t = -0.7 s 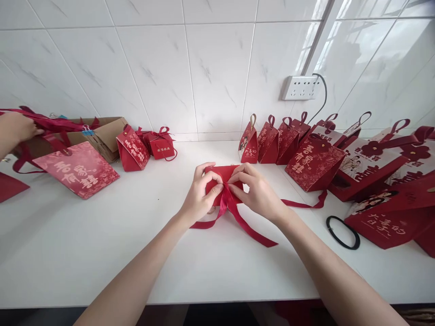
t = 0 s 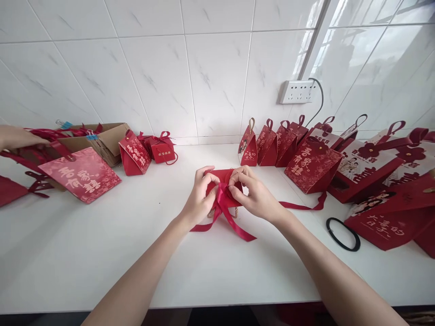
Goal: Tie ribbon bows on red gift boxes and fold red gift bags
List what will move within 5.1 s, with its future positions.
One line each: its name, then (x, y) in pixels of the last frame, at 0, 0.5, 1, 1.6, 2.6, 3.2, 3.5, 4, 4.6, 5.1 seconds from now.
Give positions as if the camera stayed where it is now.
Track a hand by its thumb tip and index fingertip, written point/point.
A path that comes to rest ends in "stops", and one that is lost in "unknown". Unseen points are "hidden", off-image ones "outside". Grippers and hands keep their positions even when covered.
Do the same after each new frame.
red gift box with gold rope handle: (224, 190) (227, 194) (232, 216) (230, 214) (221, 215) (217, 210) stops
red satin ribbon: (222, 196) (229, 196) (229, 198) (234, 184) (241, 155) (225, 113) (227, 102) (217, 135) (201, 138) (209, 137)
left hand: (218, 186)/(220, 188) (221, 187)/(223, 189) (222, 185)/(220, 192) (218, 181)/(214, 186) (199, 152)/(202, 139) (214, 107)/(210, 132) (218, 113)/(218, 129) (230, 125)/(226, 151) (216, 116)/(216, 139) (220, 135)/(213, 156)
right hand: (231, 187)/(231, 191) (234, 195)/(236, 197) (230, 190)/(237, 194) (245, 169)/(246, 180) (240, 151)/(242, 158) (228, 113)/(228, 125) (229, 122)/(230, 128) (219, 127)/(220, 118) (204, 162)/(204, 160) (211, 157)/(214, 148)

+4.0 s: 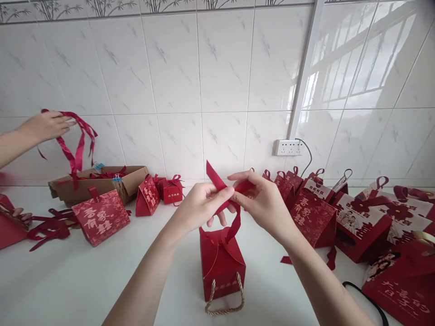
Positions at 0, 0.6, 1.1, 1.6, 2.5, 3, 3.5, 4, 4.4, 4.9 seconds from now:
red satin ribbon: (226, 195) (214, 196) (220, 193) (222, 198) (224, 241) (226, 244) (224, 243) (227, 246) stops
left hand: (235, 190)/(233, 207) (225, 181)/(225, 195) (228, 194)/(222, 210) (220, 196)/(207, 212) (174, 243)/(166, 244) (211, 249)/(204, 264) (206, 258)/(200, 264) (207, 255)/(193, 257) (205, 257)/(191, 257) (202, 256)/(188, 255)
right hand: (228, 190)/(228, 182) (216, 217)/(216, 214) (221, 210)/(222, 202) (235, 205)/(229, 212) (270, 230)/(276, 233) (235, 248)/(239, 241) (240, 251)/(249, 260) (251, 248)/(253, 264) (255, 252)/(259, 266) (257, 252)/(264, 268)

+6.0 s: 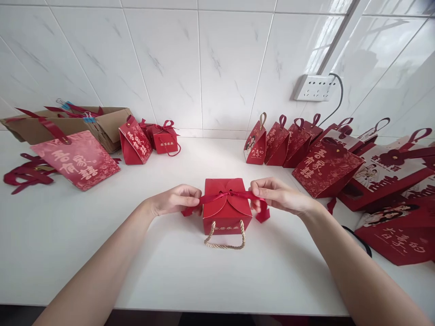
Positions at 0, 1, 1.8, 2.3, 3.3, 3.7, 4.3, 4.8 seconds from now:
red gift box with gold rope handle: (226, 206) (225, 208) (227, 207) (231, 207) (241, 215) (241, 211) (245, 204) (247, 203)
red satin ribbon: (226, 194) (224, 192) (227, 193) (232, 194) (235, 191) (240, 182) (246, 177) (247, 178)
left hand: (202, 202)/(192, 208) (163, 180)/(149, 188) (180, 188)/(173, 202) (217, 202)/(207, 210) (237, 178)/(234, 188) (241, 167)/(239, 173) (236, 173)/(242, 178) (241, 175)/(242, 180)
right hand: (250, 192)/(260, 201) (272, 177)/(284, 192) (280, 186)/(273, 206) (253, 182)/(249, 199) (238, 190)/(232, 194) (244, 181)/(243, 188) (252, 173)/(248, 180) (253, 175)/(252, 182)

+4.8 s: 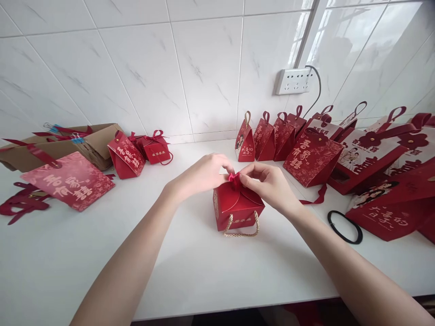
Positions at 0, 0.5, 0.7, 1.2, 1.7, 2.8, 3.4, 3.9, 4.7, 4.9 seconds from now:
red satin ribbon: (235, 178) (236, 183) (238, 181) (238, 182) (235, 181) (235, 189) (234, 189) (235, 191) (227, 192) (231, 187)
left hand: (229, 177)/(231, 181) (241, 176)/(241, 188) (240, 177)/(243, 188) (238, 180)/(243, 189) (236, 179)/(239, 189) (224, 193)/(217, 204) (223, 196)/(218, 205) (221, 197)/(216, 204) (222, 200)/(210, 205) (228, 197)/(214, 199)
right hand: (239, 175)/(240, 182) (239, 176)/(240, 183) (241, 174)/(241, 181) (245, 180)/(245, 180) (242, 183)/(239, 186) (243, 197)/(248, 191) (246, 186)/(248, 191) (252, 187)/(254, 190) (237, 190)/(235, 195) (239, 187)/(237, 185)

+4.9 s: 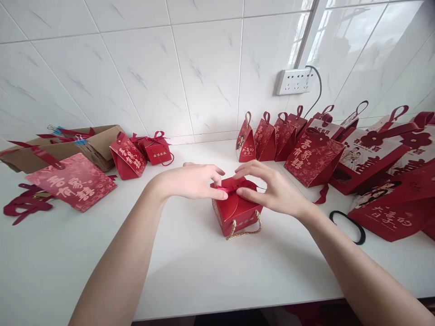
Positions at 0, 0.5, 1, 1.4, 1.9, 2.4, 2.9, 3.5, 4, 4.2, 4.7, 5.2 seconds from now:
red gift box with gold rope handle: (237, 207) (235, 206) (236, 206) (234, 206) (232, 208) (230, 210) (238, 212) (230, 214) (231, 215) (231, 214) (229, 205) (223, 208)
red satin ribbon: (232, 187) (235, 188) (234, 190) (233, 192) (231, 194) (230, 195) (234, 194) (231, 198) (233, 198) (242, 197) (234, 190) (234, 186)
left hand: (229, 197)/(216, 199) (229, 189)/(210, 199) (221, 199)/(206, 208) (214, 200)/(204, 210) (213, 202)/(205, 207) (212, 202)/(204, 207) (215, 205)/(208, 210) (205, 205)/(197, 210) (227, 191)/(196, 200) (234, 194)/(204, 202) (229, 182)/(216, 177) (240, 191)/(226, 190)
right hand: (240, 187)/(238, 185) (245, 190)/(269, 195) (243, 188)/(263, 196) (245, 192)/(263, 199) (247, 195)/(268, 198) (249, 196)/(268, 198) (253, 194)/(275, 194) (251, 194)/(258, 201) (250, 201)/(255, 202) (251, 200)/(257, 197) (240, 202)/(244, 192) (238, 220)/(250, 223)

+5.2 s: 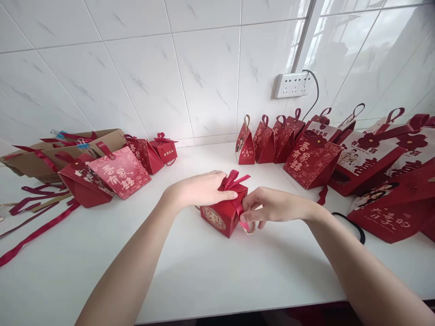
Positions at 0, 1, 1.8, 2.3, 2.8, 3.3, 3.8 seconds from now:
red satin ribbon: (234, 188) (235, 190) (225, 187) (227, 191) (236, 189) (238, 191) (241, 193)
left hand: (240, 193)/(226, 192) (238, 189)/(233, 178) (223, 190)/(226, 172) (224, 194)/(234, 178) (235, 191)/(231, 185) (238, 195)/(226, 187) (243, 191)/(226, 187)
right hand: (238, 222)/(249, 226) (249, 200)/(265, 212) (245, 204)/(253, 214) (247, 204)/(256, 219) (248, 204)/(258, 217) (250, 202)/(264, 214) (261, 211)/(269, 218)

